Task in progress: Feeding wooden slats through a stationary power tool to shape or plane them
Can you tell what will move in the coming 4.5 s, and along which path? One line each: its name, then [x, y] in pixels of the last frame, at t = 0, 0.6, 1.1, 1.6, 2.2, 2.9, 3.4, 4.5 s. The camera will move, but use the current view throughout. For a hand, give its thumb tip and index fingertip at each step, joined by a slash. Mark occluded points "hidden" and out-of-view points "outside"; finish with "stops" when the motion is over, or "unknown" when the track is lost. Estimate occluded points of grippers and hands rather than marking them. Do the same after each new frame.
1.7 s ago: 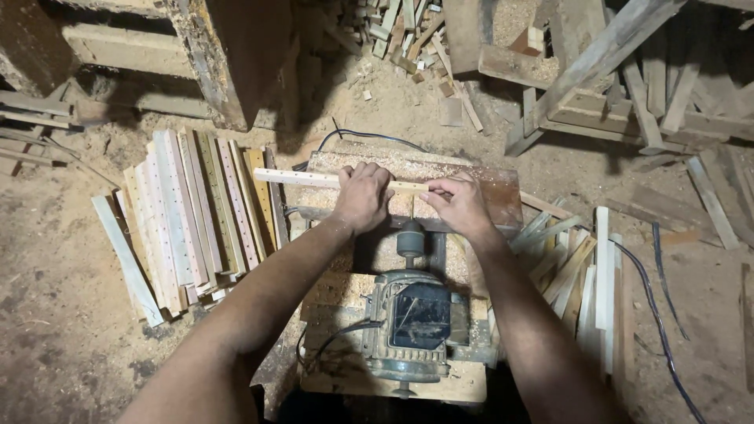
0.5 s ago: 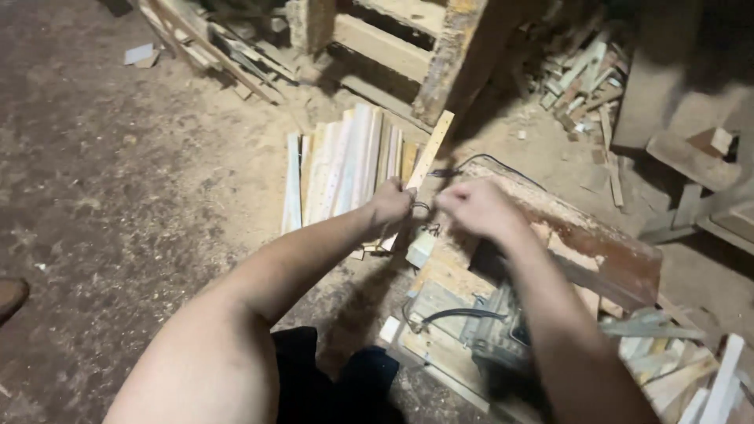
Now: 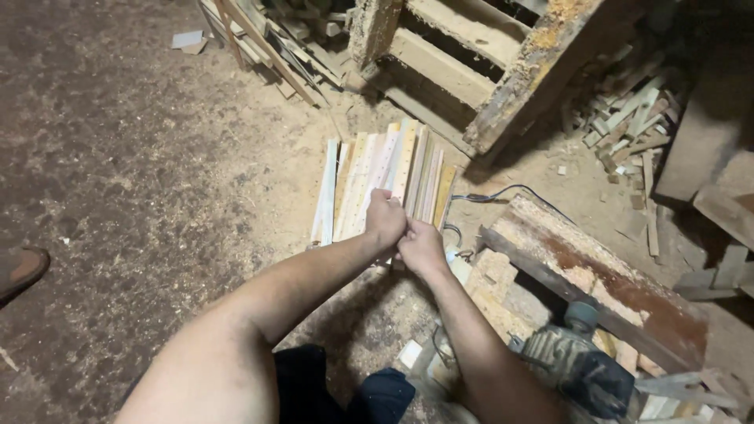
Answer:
pale pinkish drilled wooden slat: [397, 192] [324, 181] stops
light yellow wooden slat: outside outside outside outside outside [698, 309] [661, 307] [676, 313]
left hand: [394, 199]/[390, 196] [423, 179]/[418, 173] [670, 303]/[661, 280] outside outside/[729, 402] [647, 277]/[634, 285] [581, 272]/[583, 261] [593, 274]/[597, 265]
right hand: [401, 239]/[402, 222] [415, 224]/[423, 200] [698, 349]/[717, 334] outside outside [681, 309]/[693, 290] [631, 296]/[643, 281] [639, 296]/[654, 291]

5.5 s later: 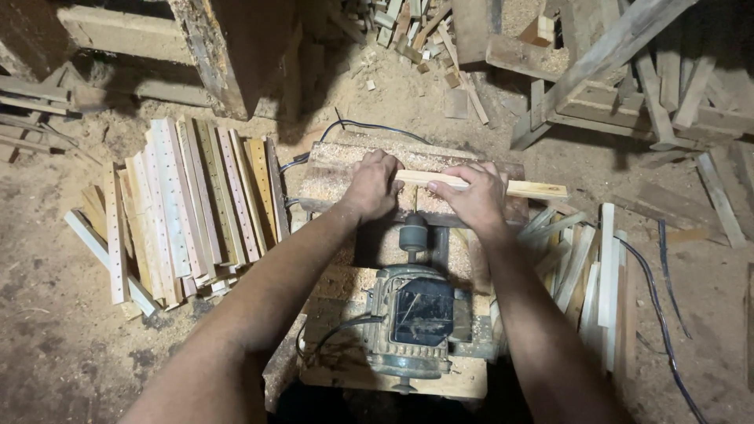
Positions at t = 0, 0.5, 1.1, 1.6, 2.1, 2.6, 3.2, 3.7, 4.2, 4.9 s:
light yellow wooden slat: [477, 184] [475, 185] [460, 182] [457, 182] [445, 179] [445, 182] [433, 179] [432, 180] [426, 176] [419, 179]
left hand: [402, 188]/[396, 178] [402, 189]/[396, 179] [386, 186]/[381, 176] [386, 188]/[382, 177] [388, 184]/[379, 172] [391, 186]/[381, 176] [394, 185]/[389, 175] [394, 185]/[388, 175] [392, 182]/[385, 170] [396, 185]/[389, 175]
right hand: [434, 189]/[446, 177] [433, 192]/[447, 176] [447, 195]/[461, 178] [447, 192]/[461, 178] [436, 191]/[448, 175] [434, 195]/[448, 180] [446, 194]/[460, 178] [444, 191]/[459, 178] [445, 192]/[461, 172] [445, 194]/[459, 179]

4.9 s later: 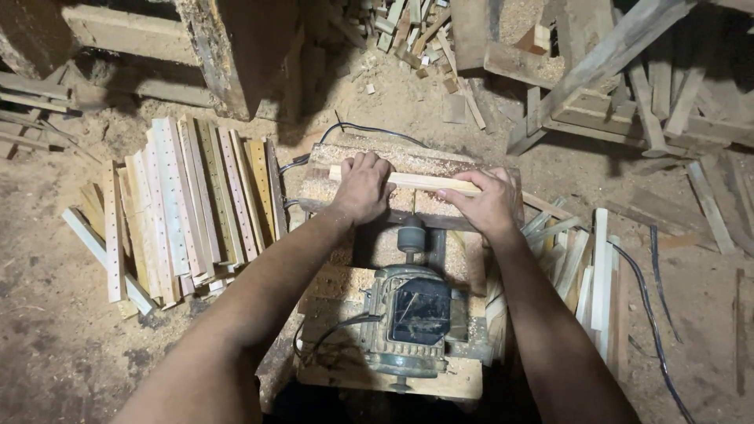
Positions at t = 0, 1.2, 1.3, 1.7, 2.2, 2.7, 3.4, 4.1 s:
light yellow wooden slat: [418, 181] [403, 180] [403, 180] [402, 180] [388, 175] [385, 180] [371, 175] [371, 180]

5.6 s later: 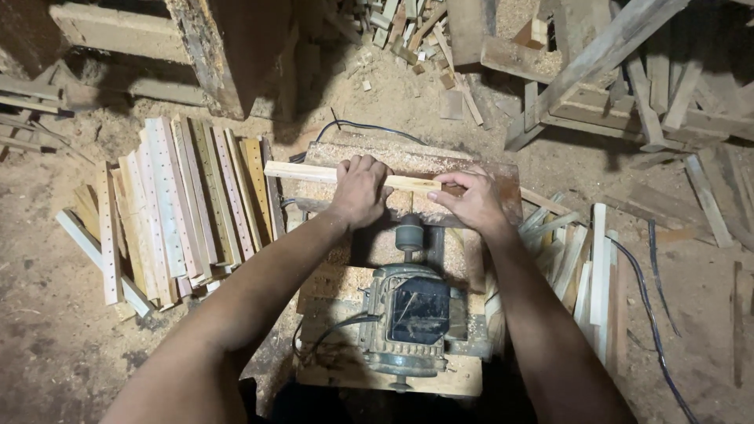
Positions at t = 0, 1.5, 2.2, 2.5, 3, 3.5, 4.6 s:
light yellow wooden slat: [352, 177] [339, 177] [447, 179] [467, 181] [483, 186] stops
left hand: [390, 193]/[385, 182] [390, 192]/[387, 180] [384, 189]/[385, 176] [390, 187]/[395, 176] [399, 190]/[400, 178] [400, 191]/[401, 181] [399, 189]/[405, 176]
right hand: [433, 197]/[438, 182] [424, 203]/[424, 186] [436, 185]/[436, 171] [425, 188]/[438, 171] [441, 193]/[454, 181] stops

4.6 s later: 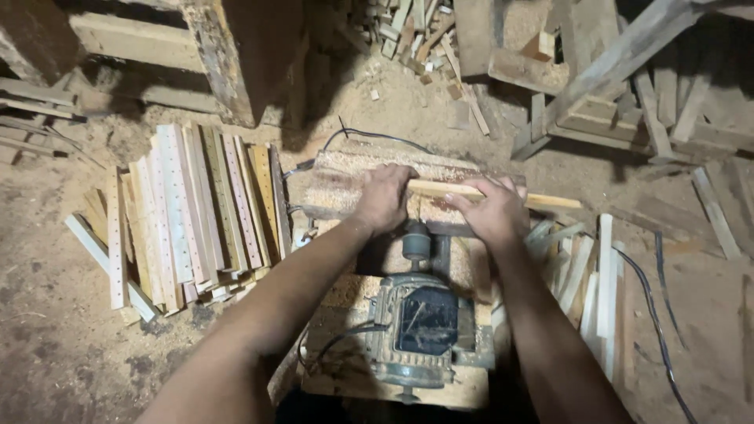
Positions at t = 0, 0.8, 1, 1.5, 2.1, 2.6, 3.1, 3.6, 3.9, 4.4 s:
light yellow wooden slat: [492, 196] [483, 194] [481, 193] [471, 189] [470, 194] [456, 188] [455, 189] [448, 185] [444, 187] [439, 189]
left hand: [408, 194]/[414, 181] [406, 195]/[400, 187] [404, 194]/[399, 187] [397, 192]/[388, 186] [395, 198]/[390, 188] [400, 191]/[394, 186] [401, 193]/[392, 186] [393, 188]/[384, 179] [402, 192]/[394, 183] [402, 195]/[391, 186]
right hand: [451, 202]/[464, 189] [440, 202]/[455, 190] [444, 195]/[455, 186] [469, 200]/[484, 188] [468, 204]/[483, 194] [453, 198]/[471, 188] [453, 199]/[470, 189] [464, 200]/[483, 185] [459, 198]/[477, 188] [459, 202]/[476, 192]

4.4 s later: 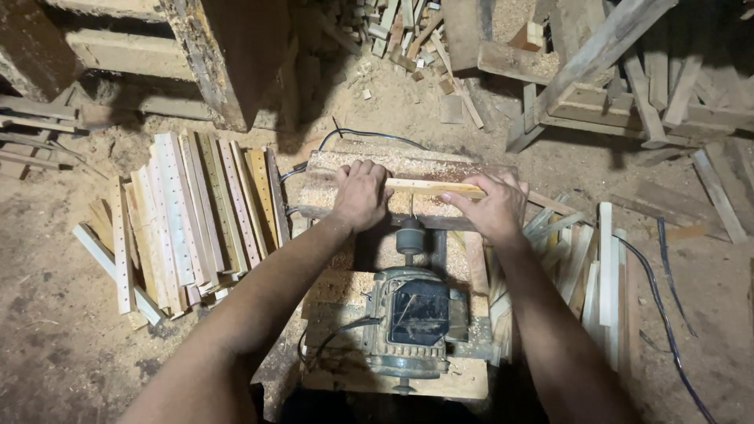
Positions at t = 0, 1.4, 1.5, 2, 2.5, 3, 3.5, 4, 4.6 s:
light yellow wooden slat: [428, 186] [406, 181] [401, 180] [399, 181] [393, 179] [384, 181] [383, 183] [370, 179] [367, 182]
right hand: [447, 198]/[464, 188] [442, 193]/[457, 177] [447, 193]/[456, 180] [446, 196]/[456, 184] [446, 193]/[456, 176] [439, 194]/[448, 182] [440, 197]/[448, 185] [435, 194]/[441, 182] [435, 196]/[441, 184]

